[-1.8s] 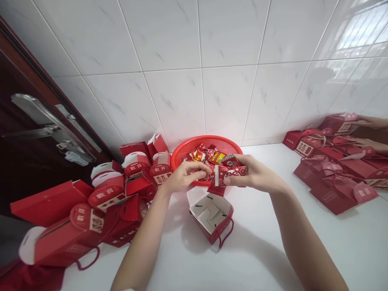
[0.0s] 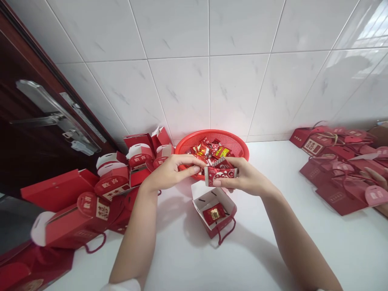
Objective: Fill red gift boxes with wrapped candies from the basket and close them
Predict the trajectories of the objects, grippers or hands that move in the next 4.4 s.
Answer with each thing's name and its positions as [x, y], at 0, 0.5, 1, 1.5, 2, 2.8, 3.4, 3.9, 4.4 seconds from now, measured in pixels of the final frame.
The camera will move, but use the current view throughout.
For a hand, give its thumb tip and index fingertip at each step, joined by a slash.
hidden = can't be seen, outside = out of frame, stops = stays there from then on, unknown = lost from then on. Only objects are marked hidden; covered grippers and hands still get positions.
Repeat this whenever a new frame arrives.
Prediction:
red gift box with cord handles: [215, 212] [215, 212] [215, 212] [215, 212] [215, 212] [218, 214] [224, 210] [221, 205] [225, 205]
handful of red patterned wrapped candies: [221, 173] [231, 167] [230, 168] [223, 164] [225, 177] [236, 176] [236, 195] [235, 178] [240, 176]
left hand: [201, 168]/[206, 169] [208, 189]/[213, 182] [219, 183]/[222, 177] [212, 163]/[206, 172] [202, 184]/[198, 183] [210, 183]/[217, 180] [215, 180]/[218, 177] [209, 181]/[211, 182] [217, 206]/[218, 219]
right hand: [212, 184]/[214, 177] [224, 171]/[228, 170] [221, 174]/[227, 172] [223, 174]/[230, 169] [222, 182]/[238, 179] [232, 181]/[242, 179] [238, 194]/[246, 195] [228, 185]/[240, 185] [235, 183]/[245, 185]

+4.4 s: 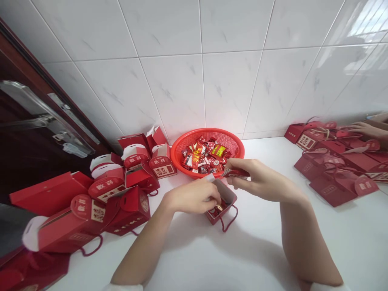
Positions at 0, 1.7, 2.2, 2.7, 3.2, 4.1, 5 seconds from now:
red gift box with cord handles: [220, 202] [217, 206] [220, 206] [220, 207] [210, 209] [210, 214] [211, 212]
handful of red patterned wrapped candies: [234, 172] [234, 177] [235, 177] [233, 179] [231, 174] [231, 220] [222, 193]
left hand: [213, 203]/[214, 216] [214, 203]/[217, 207] [209, 214]/[208, 219] [209, 220]/[210, 226] [205, 210]/[213, 212] [206, 202]/[207, 210] [199, 186]/[205, 180]
right hand: [230, 180]/[239, 181] [226, 183]/[230, 191] [226, 182]/[228, 191] [223, 186]/[219, 190] [221, 181]/[222, 186] [233, 233]/[230, 238] [217, 198]/[209, 197]

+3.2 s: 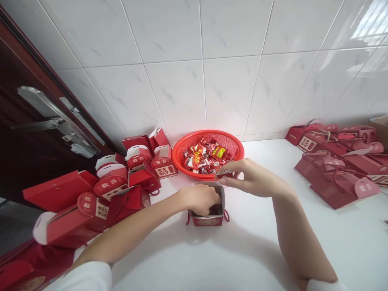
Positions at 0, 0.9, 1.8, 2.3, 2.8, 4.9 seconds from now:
red gift box with cord handles: [209, 208] [209, 212] [209, 210] [212, 211] [215, 216] [222, 214]
handful of red patterned wrapped candies: [229, 174] [229, 218] [219, 191] [226, 186] [225, 192] [244, 204]
left hand: [205, 209]/[212, 212] [206, 201]/[207, 209] [199, 186]/[205, 180] [207, 182]/[214, 176] [209, 183]/[210, 187] [218, 222]/[225, 219]
right hand: [219, 180]/[220, 186] [230, 231]/[228, 236] [214, 196]/[207, 195] [221, 193]/[220, 190] [219, 194]/[219, 195] [241, 199]/[244, 212]

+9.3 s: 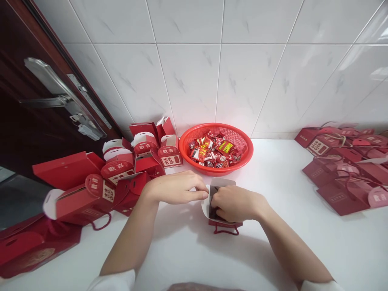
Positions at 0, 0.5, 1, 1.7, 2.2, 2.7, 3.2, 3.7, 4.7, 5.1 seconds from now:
red gift box with cord handles: [223, 209] [223, 209] [222, 210] [225, 218] [224, 211] stops
right hand: [222, 208]/[224, 216] [234, 206]/[237, 215] [244, 204]/[230, 189] [242, 215]/[244, 196] [240, 216]/[240, 196] [235, 223]/[233, 182] [229, 220]/[229, 183] [228, 223]/[226, 183] [230, 212]/[228, 182] [230, 201]/[224, 188]

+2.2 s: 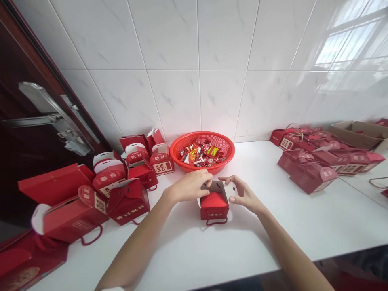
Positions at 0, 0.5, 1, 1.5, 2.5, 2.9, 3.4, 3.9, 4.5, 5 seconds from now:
left hand: [206, 192]/[207, 191] [213, 202]/[206, 205] [211, 200]/[210, 202] [214, 201]/[213, 197] [206, 194]/[208, 186] [207, 194]/[207, 188] [206, 195]/[207, 184] [216, 188]/[215, 195] [218, 192]/[211, 201] [212, 181]/[211, 185]
right hand: [227, 200]/[227, 188] [223, 208]/[219, 177] [218, 207]/[217, 178] [218, 210]/[214, 179] [219, 201]/[216, 178] [218, 192]/[213, 184] [219, 190]/[214, 186] [220, 189]/[215, 190] [220, 190]/[215, 191] [222, 187]/[216, 188]

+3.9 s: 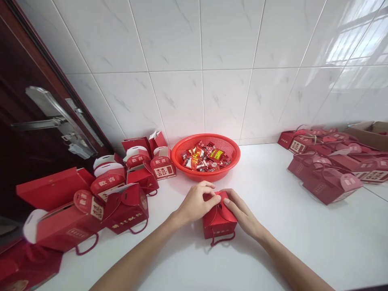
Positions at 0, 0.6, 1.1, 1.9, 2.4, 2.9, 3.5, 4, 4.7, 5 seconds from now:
left hand: [220, 195]/[219, 202] [221, 200]/[214, 210] [215, 188]/[214, 191] [218, 206]/[216, 213] [218, 199]/[218, 210] [218, 204]/[215, 212] [218, 207]/[214, 213] stops

